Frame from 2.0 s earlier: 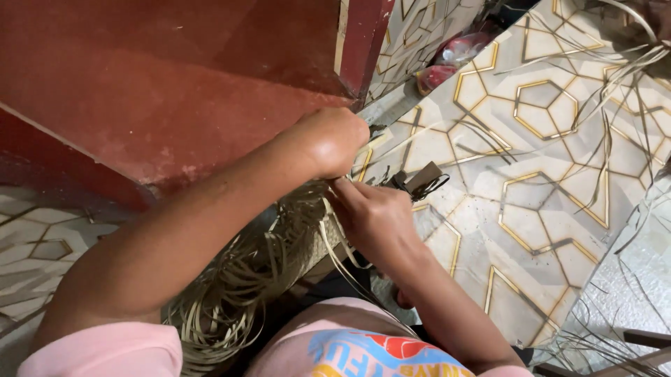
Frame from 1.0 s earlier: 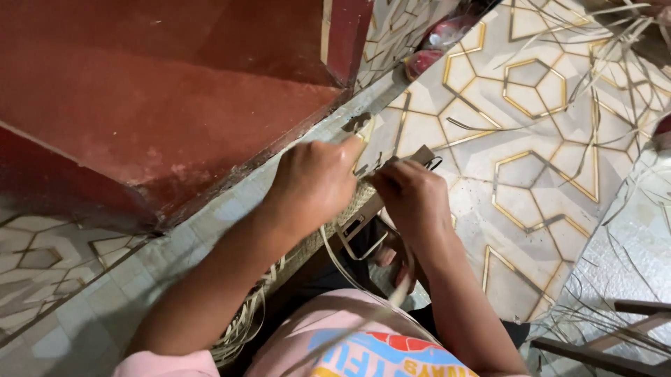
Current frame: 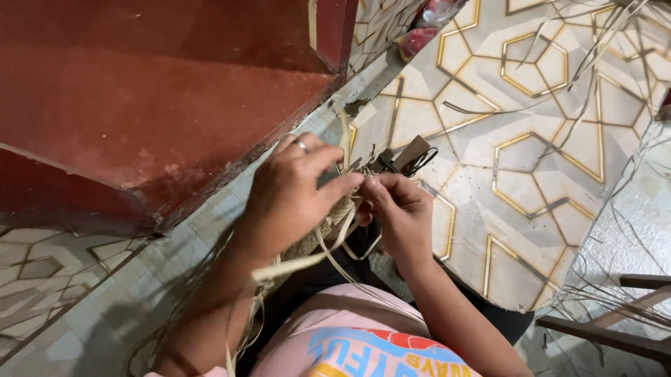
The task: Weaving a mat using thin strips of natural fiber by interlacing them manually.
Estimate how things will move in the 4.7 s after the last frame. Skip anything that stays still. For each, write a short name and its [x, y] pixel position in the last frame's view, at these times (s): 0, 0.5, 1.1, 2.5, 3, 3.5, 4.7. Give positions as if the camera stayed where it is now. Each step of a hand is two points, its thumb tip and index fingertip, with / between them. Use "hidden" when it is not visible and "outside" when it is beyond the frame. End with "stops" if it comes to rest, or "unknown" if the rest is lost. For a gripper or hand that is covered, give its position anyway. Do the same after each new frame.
partly woven fiber mat: [330, 225] [324, 217] [323, 215] [318, 221] [321, 211] [323, 204] [310, 216]
long pale fiber strip: [294, 266] [274, 274] [269, 280] [278, 260] [286, 272] [280, 253] [267, 235]
left hand: [354, 179]/[343, 163] [342, 186]/[335, 169] [336, 178]/[340, 176] [340, 190]/[345, 188] [352, 187]/[358, 179] [342, 184]/[351, 178] [333, 174]/[331, 166]
right hand: [368, 183]/[364, 187] [358, 192]/[362, 187] [340, 195]/[350, 190] [351, 182]/[354, 177] [354, 163]/[362, 159] [356, 156]/[360, 152] [343, 179]/[349, 174]

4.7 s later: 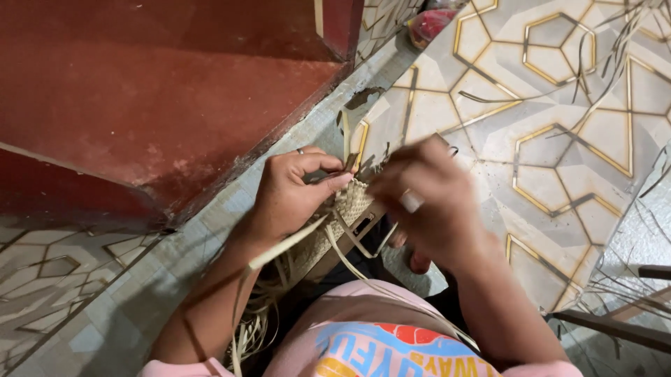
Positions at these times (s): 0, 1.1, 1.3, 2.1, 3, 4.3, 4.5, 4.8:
partly woven fiber mat: [327, 225] [318, 217] [318, 216] [361, 222] [363, 226] [377, 232] [385, 237] [341, 224]
long pale fiber strip: [283, 246] [233, 124] [251, 67] hidden hidden hidden hidden hidden
left hand: [351, 180]/[349, 171] [102, 139]/[110, 134] [5, 59]/[50, 60] [382, 264]/[396, 258] [372, 194]/[394, 195] [378, 194]/[402, 189] [357, 213]/[369, 200] [349, 240]/[345, 220]
right hand: [363, 188]/[371, 184] [343, 172]/[342, 166] [349, 164]/[347, 160] [420, 216]/[411, 217] [403, 226]/[428, 240] [411, 229]/[415, 239] [409, 224]/[412, 233] [434, 197]/[433, 195]

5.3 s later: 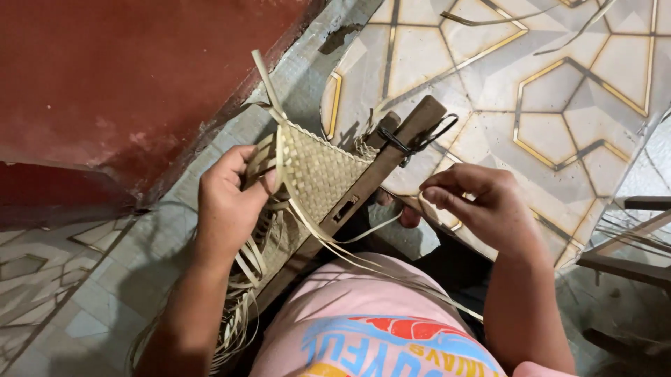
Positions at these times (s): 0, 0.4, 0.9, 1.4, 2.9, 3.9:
partly woven fiber mat: [304, 188] [306, 189] [305, 193] [306, 192] [299, 189] [271, 216]
left hand: [279, 171]/[274, 156] [282, 176]/[271, 148] [237, 203]/[261, 212] [280, 186]/[281, 180] [270, 201]/[260, 205] [144, 190]/[145, 206]
right hand: [426, 192]/[425, 187] [403, 189]/[398, 174] [367, 171]/[362, 163] [367, 172]/[359, 164] [359, 171]/[355, 156] [405, 226]/[380, 203]

